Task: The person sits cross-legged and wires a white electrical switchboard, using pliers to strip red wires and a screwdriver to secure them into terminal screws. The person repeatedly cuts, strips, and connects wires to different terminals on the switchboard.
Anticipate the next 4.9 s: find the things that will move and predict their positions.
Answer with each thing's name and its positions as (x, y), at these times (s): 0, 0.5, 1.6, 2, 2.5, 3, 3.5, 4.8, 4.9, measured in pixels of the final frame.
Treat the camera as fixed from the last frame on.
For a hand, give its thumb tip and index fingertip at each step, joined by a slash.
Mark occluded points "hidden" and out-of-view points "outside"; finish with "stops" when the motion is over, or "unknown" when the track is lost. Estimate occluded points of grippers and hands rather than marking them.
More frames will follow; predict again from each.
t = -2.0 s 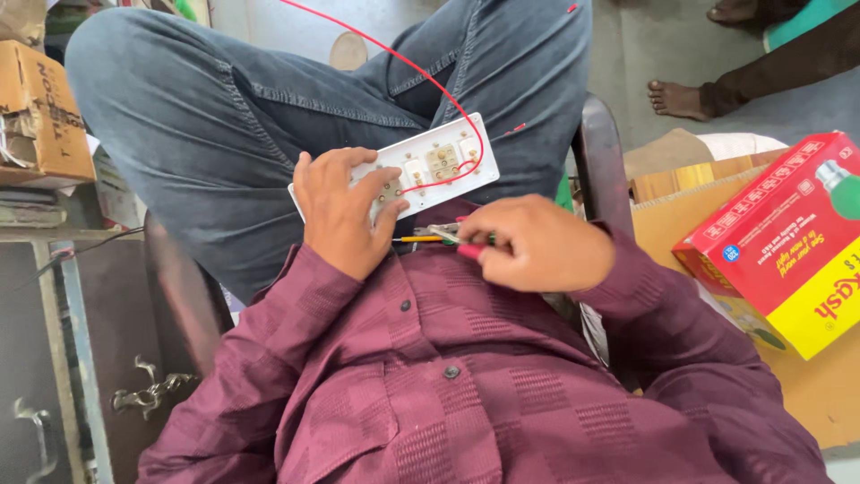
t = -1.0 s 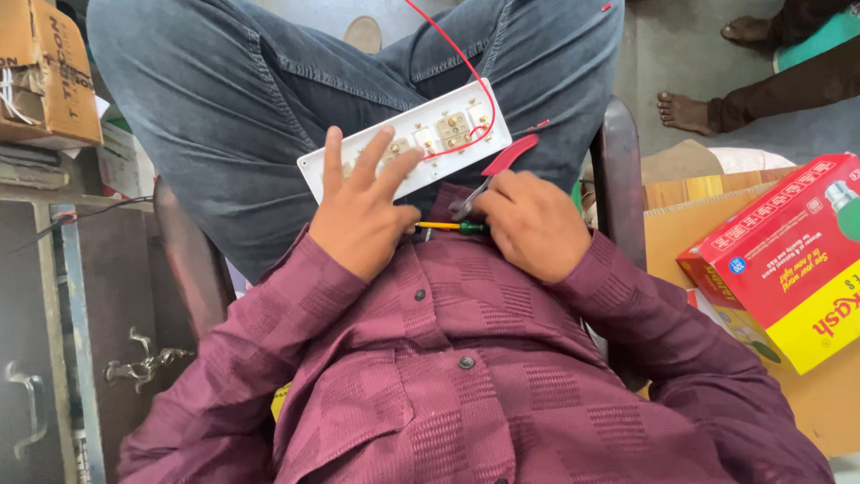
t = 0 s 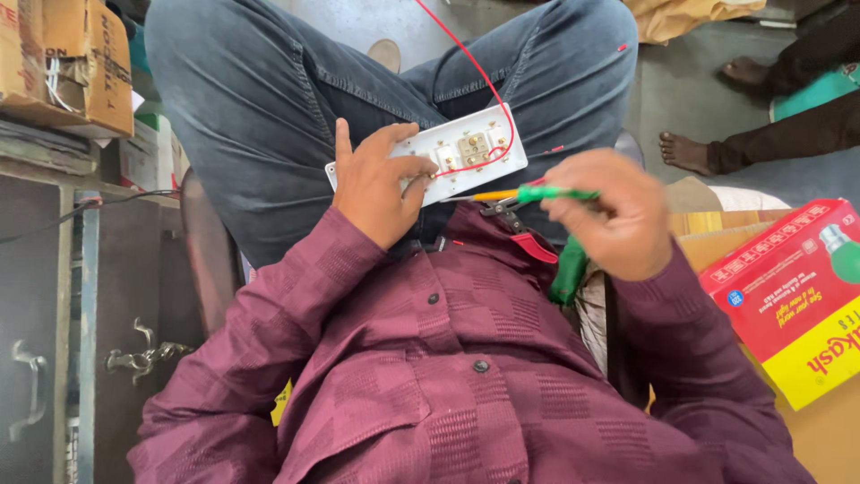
white electrical switchboard: (427, 160) (428, 161) (429, 160) (430, 160) (432, 159) (437, 188) stops
long red wire: (474, 63) (477, 68) (471, 62) (469, 61) (470, 55) (438, 33) (381, 40) (360, 55) (358, 53)
red-handled wire stripper pliers: (513, 222) (513, 222) (513, 222) (513, 222) (513, 222) (531, 220) (535, 225) (502, 197) (507, 193)
green and yellow screwdriver: (519, 195) (502, 165) (467, 176) (460, 176) (499, 181) (461, 240) stops
right hand: (554, 204)/(556, 185) (538, 164)/(543, 161) (473, 199)/(503, 179) (463, 195)/(474, 172) (514, 186)/(530, 181) (516, 252)/(521, 210) (526, 264)/(527, 192) (506, 224)/(499, 183) (507, 214)/(502, 180)

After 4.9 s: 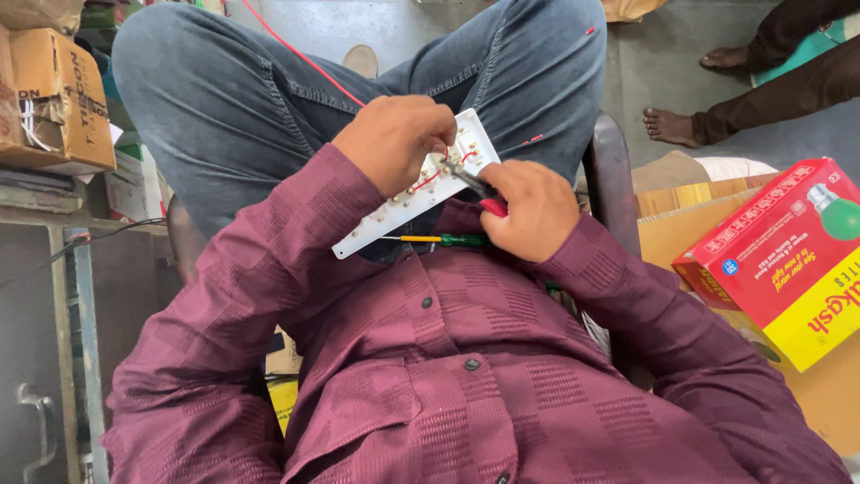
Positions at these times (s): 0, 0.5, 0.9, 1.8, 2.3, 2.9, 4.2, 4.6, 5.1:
white electrical switchboard: (410, 192) (402, 177) (402, 177) (404, 178) (406, 176) (401, 177) (400, 172) (406, 168) (413, 176)
long red wire: (320, 70) (290, 97) (288, 95) (287, 94) (288, 92) (286, 97) (282, 95) (284, 92) (297, 95)
red-handled wire stripper pliers: (481, 190) (485, 196) (469, 191) (467, 195) (523, 152) (518, 186) stops
left hand: (442, 148)/(442, 142) (433, 191)/(434, 178) (426, 187)/(423, 179) (423, 188)/(421, 184) (420, 190)/(418, 188) (401, 199)/(389, 197) (389, 197)/(379, 194) (411, 193)/(393, 201) (407, 172)/(396, 172)
right hand: (488, 209)/(479, 177) (483, 225)/(484, 173) (465, 223)/(459, 169) (466, 219)/(464, 182) (490, 192)/(502, 152) (452, 211)/(448, 193) (397, 201)/(417, 195) (411, 196)/(431, 192) (417, 195)/(428, 189)

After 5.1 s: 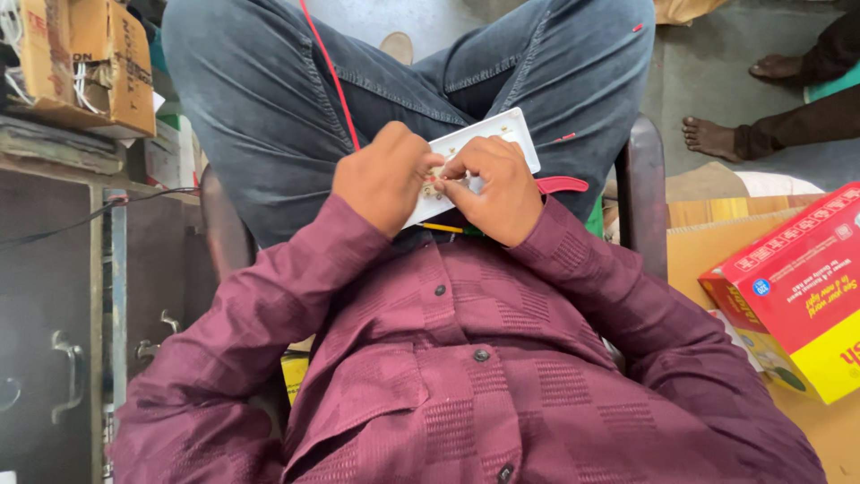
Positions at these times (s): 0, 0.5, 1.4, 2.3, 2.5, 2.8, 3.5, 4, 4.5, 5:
long red wire: (333, 77) (334, 93) (332, 97) (330, 89) (330, 86) (326, 82) (325, 75) (334, 75) (341, 78) (342, 78)
green and yellow screwdriver: (460, 230) (460, 230) (460, 230) (460, 230) (460, 230) (460, 230) (460, 234) (518, 209) (526, 158) (515, 152)
left hand: (435, 163)/(424, 162) (452, 192)/(441, 188) (449, 193)/(441, 187) (448, 192)/(438, 185) (450, 191)/(441, 184) (448, 192)/(441, 184) (452, 188)/(442, 170) (455, 173)/(458, 157) (456, 178)/(469, 166) (459, 178)/(472, 164)
right hand: (443, 186)/(454, 182) (466, 177)/(464, 170) (467, 185)/(468, 173) (462, 185)/(462, 174) (463, 185)/(461, 173) (461, 186)/(460, 173) (484, 251)/(484, 235) (559, 216)/(554, 196) (555, 157)/(564, 146) (536, 150)/(552, 133)

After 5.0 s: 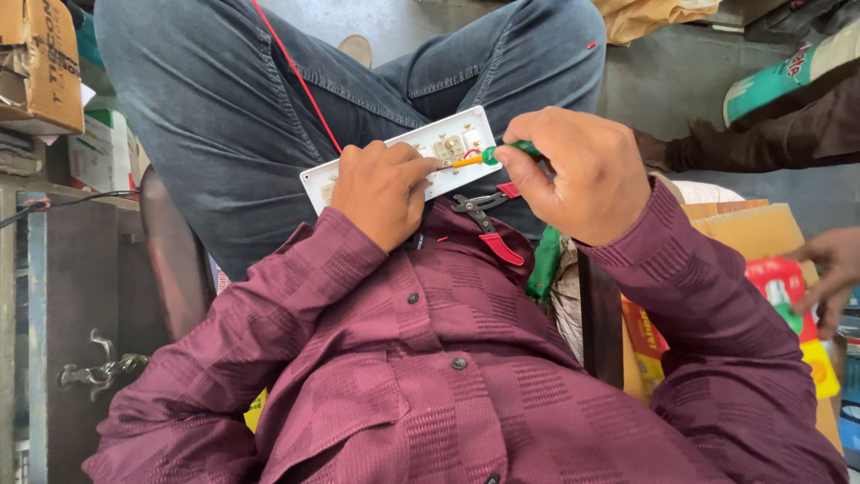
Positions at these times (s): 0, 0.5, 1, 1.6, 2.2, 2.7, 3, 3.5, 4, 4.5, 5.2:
long red wire: (300, 78) (300, 75) (304, 79) (301, 75) (296, 70) (289, 76) (288, 77) (305, 77) (304, 74) (298, 65) (297, 35)
red-handled wire stripper pliers: (486, 219) (486, 219) (486, 219) (486, 219) (486, 219) (486, 219) (487, 214) (500, 208) (472, 205) (459, 208) (488, 193)
green and yellow screwdriver: (485, 157) (465, 155) (452, 167) (453, 172) (462, 166) (475, 226) (431, 234) stops
left hand: (423, 183)/(435, 169) (424, 182)/(437, 166) (424, 186)/(439, 169) (423, 184)/(436, 168) (416, 188)/(431, 160) (385, 180)/(404, 144) (382, 198)/(387, 159) (424, 197)/(432, 187) (423, 199)/(429, 191) (460, 202)/(432, 193) (435, 190)/(444, 166)
right hand: (501, 156)/(515, 140) (481, 163)/(481, 133) (465, 165)/(476, 154) (462, 197)/(487, 175) (466, 164)/(507, 151) (505, 228)/(501, 213) (491, 254)/(481, 196) (493, 233)/(488, 176) (475, 232)/(455, 171) (456, 237)/(451, 182) (442, 195)/(422, 171)

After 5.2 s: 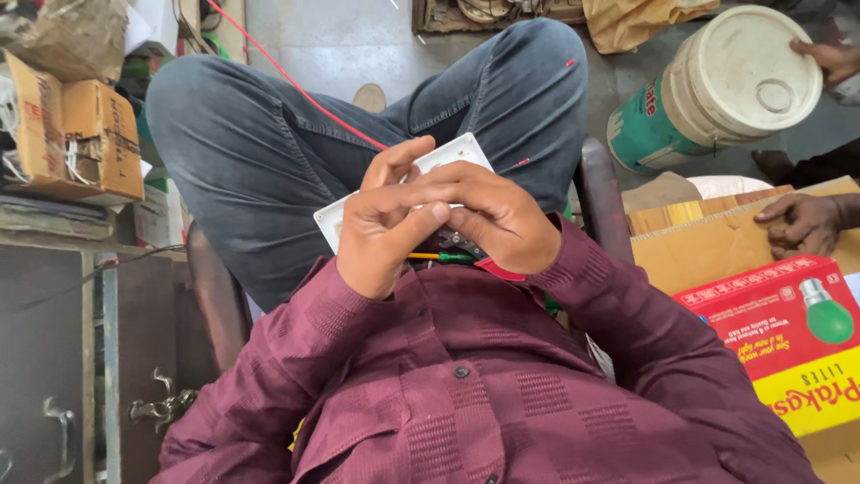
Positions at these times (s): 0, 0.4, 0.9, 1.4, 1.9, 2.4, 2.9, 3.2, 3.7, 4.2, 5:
long red wire: (306, 97) (537, 83) (513, 83) (449, 99) (426, 121) (423, 131) (387, 139) (397, 135) (407, 146) (392, 134) (402, 98)
green and yellow screwdriver: (441, 255) (441, 255) (441, 255) (441, 255) (441, 255) (441, 255) (441, 255) (441, 255) (439, 258) (449, 259) (472, 218)
left hand: (441, 215)/(447, 193) (434, 215)/(435, 195) (430, 216)/(441, 193) (424, 220)/(422, 211) (359, 243)/(366, 223) (368, 245)/(355, 240) (365, 248)/(356, 242) (363, 250)/(361, 236) (365, 251)/(360, 233) (370, 244)/(358, 213) (394, 229)/(388, 211)
right hand: (448, 219)/(428, 199) (450, 208)/(470, 200) (460, 193)/(480, 206) (451, 211)/(456, 213) (411, 230)/(409, 223) (400, 238)/(400, 234) (393, 245)/(398, 242) (395, 243)/(400, 238) (449, 252)/(451, 242) (478, 258)/(479, 249) (520, 205)/(512, 188)

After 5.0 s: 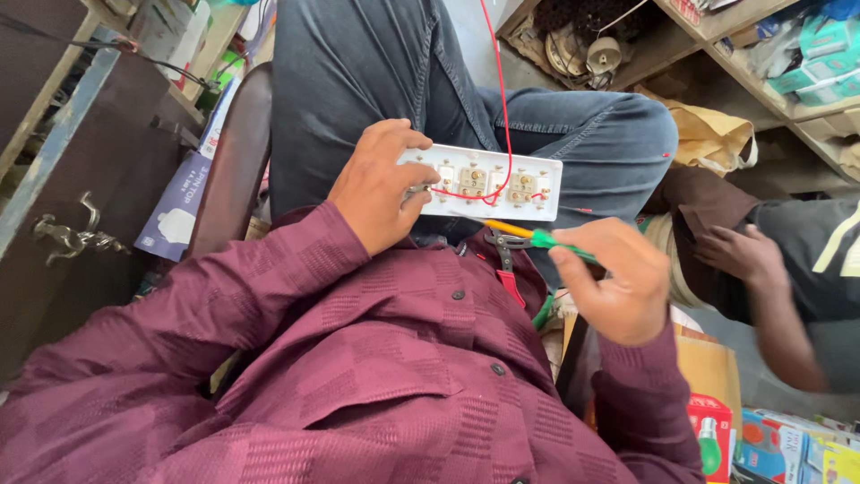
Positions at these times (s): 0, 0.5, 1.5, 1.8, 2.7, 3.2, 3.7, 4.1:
long red wire: (503, 91) (496, 91) (494, 87) (486, 89) (490, 100) (451, 69) (419, 48) (421, 57)
red-handled wire stripper pliers: (508, 259) (508, 259) (508, 259) (508, 259) (508, 259) (501, 260) (487, 254) (479, 235)
green and yellow screwdriver: (533, 237) (493, 195) (464, 197) (460, 209) (443, 248) stops
left hand: (422, 199)/(429, 180) (425, 198)/(430, 186) (423, 199)/(432, 188) (421, 196)/(430, 190) (417, 188)/(445, 162) (473, 187)/(475, 183) (438, 173)/(453, 177) (440, 185)/(458, 189)
right hand: (557, 247)/(562, 230) (527, 208)/(516, 191) (497, 235)/(474, 205) (466, 244)/(487, 229) (476, 276)/(475, 253) (496, 303)/(511, 237) (476, 276)/(487, 225) (475, 265)/(483, 213)

